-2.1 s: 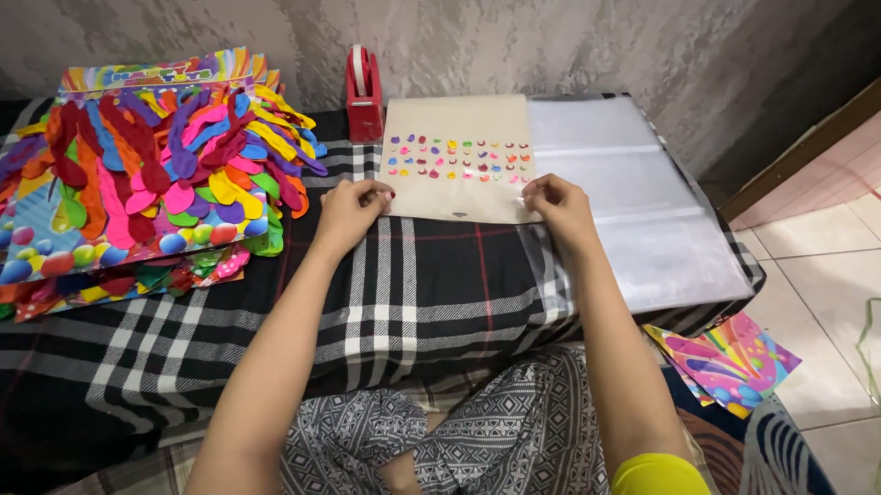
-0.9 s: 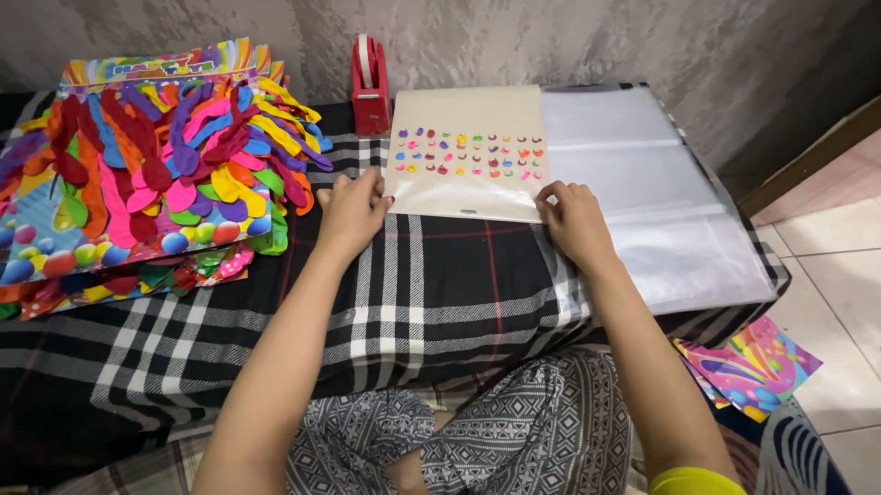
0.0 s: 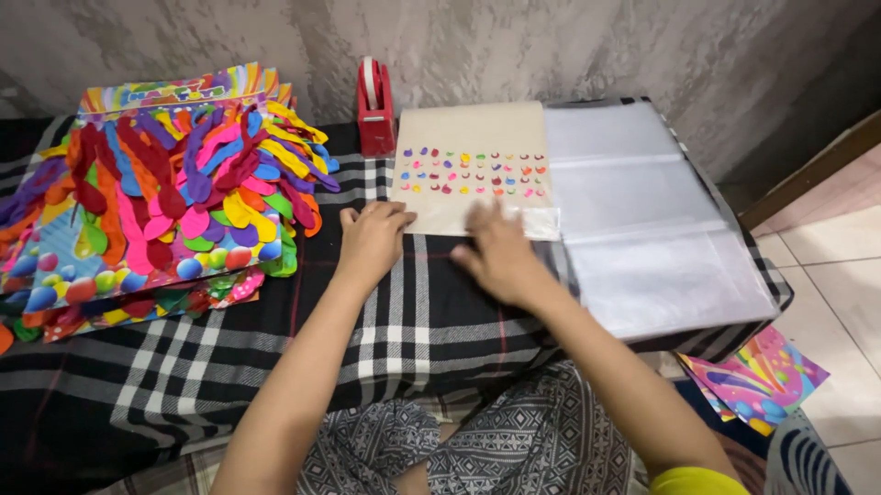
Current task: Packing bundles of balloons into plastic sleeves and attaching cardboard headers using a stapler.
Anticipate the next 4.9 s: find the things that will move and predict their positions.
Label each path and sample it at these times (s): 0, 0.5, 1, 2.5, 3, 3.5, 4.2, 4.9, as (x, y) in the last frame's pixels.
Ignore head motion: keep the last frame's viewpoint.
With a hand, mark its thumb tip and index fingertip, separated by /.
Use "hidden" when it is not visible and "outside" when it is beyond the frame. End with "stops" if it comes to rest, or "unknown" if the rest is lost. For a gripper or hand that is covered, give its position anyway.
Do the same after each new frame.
left hand: (398, 227)/(412, 222) (400, 226)/(412, 219) (459, 257)/(469, 236) (389, 225)/(398, 209) (389, 218)/(386, 199) (388, 218)/(391, 210) stops
right hand: (456, 251)/(470, 226) (505, 243)/(511, 208) (505, 247)/(513, 210) (417, 210)/(410, 193) (417, 204)/(416, 187) (407, 138)/(404, 128) (380, 120)/(382, 127) (380, 109)/(381, 117)

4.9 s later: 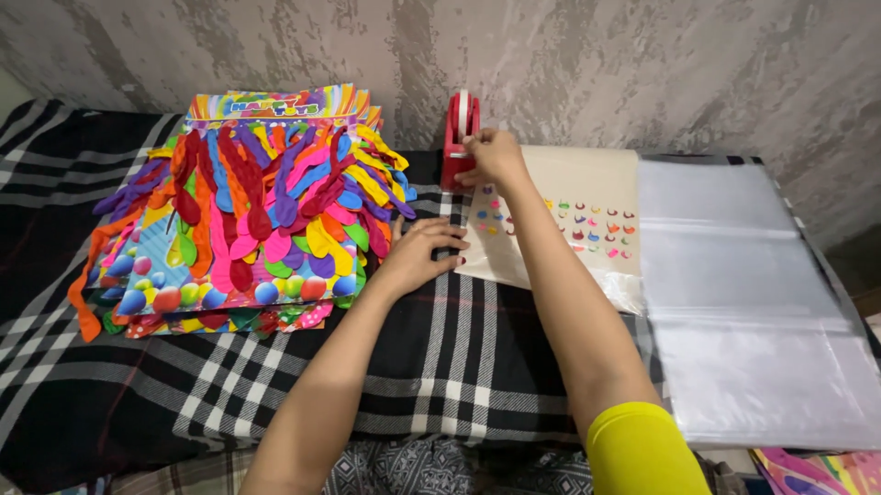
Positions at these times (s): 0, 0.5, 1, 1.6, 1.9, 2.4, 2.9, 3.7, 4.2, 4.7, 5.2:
piece of clear tape: hidden hidden (465, 165) (466, 169) (469, 170) (482, 180) (483, 234) (484, 237) (487, 237) (481, 243) (481, 242)
right hand: (470, 139)/(469, 147) (465, 151)/(464, 160) (466, 168)/(465, 177) (465, 168)/(472, 174) (466, 170)/(474, 171) (479, 178)/(486, 182) (486, 246)/(484, 240) (494, 253)/(487, 248) (496, 252)/(492, 248) (496, 262)/(488, 258) (493, 263)/(484, 256)

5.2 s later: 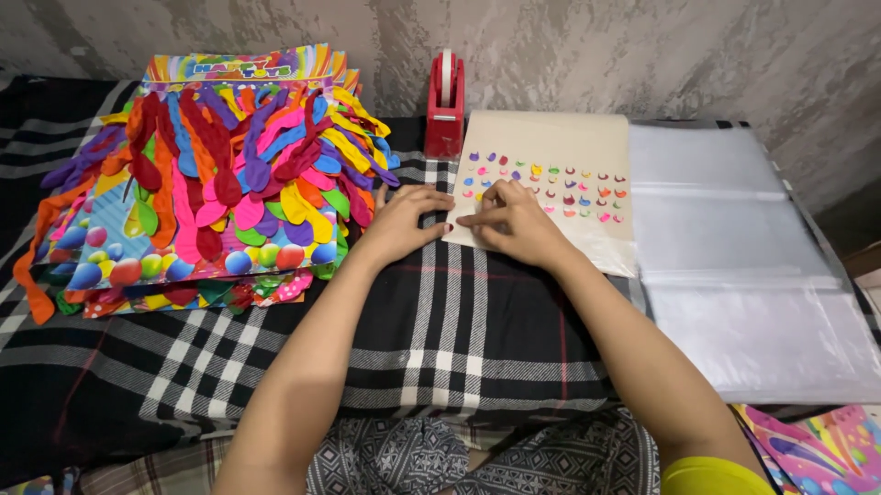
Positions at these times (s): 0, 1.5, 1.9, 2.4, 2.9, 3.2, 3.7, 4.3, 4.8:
piece of clear tape: hidden hidden hidden hidden hidden hidden (444, 125) (444, 129) (444, 148)
left hand: (449, 229)/(452, 211) (444, 227)/(448, 203) (426, 173)/(426, 148) (424, 127)/(426, 113) stops
right hand: (478, 232)/(469, 225) (480, 219)/(472, 205) (476, 180)/(468, 173) (453, 111)/(452, 110) (447, 112)/(451, 113) (453, 105)/(458, 110) (447, 134)/(448, 141) (451, 138)/(455, 141) (450, 155)/(451, 158)

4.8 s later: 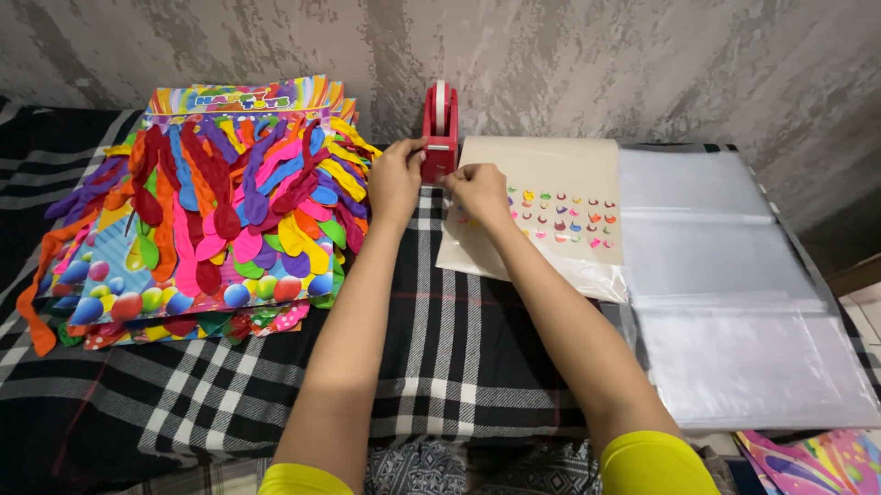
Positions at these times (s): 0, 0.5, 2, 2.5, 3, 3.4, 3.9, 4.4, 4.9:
piece of clear tape: (442, 175) (457, 176) (532, 240) (531, 240) (536, 236) (539, 246) (543, 237) (570, 234) (601, 220)
left hand: (420, 155)/(426, 146) (453, 174)/(457, 170) (530, 253)/(529, 238) (527, 251)/(524, 244) (525, 255)/(523, 248) (526, 262)/(525, 254) (523, 258)/(520, 251) (524, 265)/(523, 247) (553, 301)/(562, 288)
right hand: (447, 181)/(449, 184) (504, 188)/(490, 175) (567, 252)/(537, 228) (553, 247)/(542, 229) (547, 240)/(549, 225) (549, 242)/(554, 236) (549, 238)/(549, 238) (571, 233)/(570, 233) (607, 213)/(600, 216)

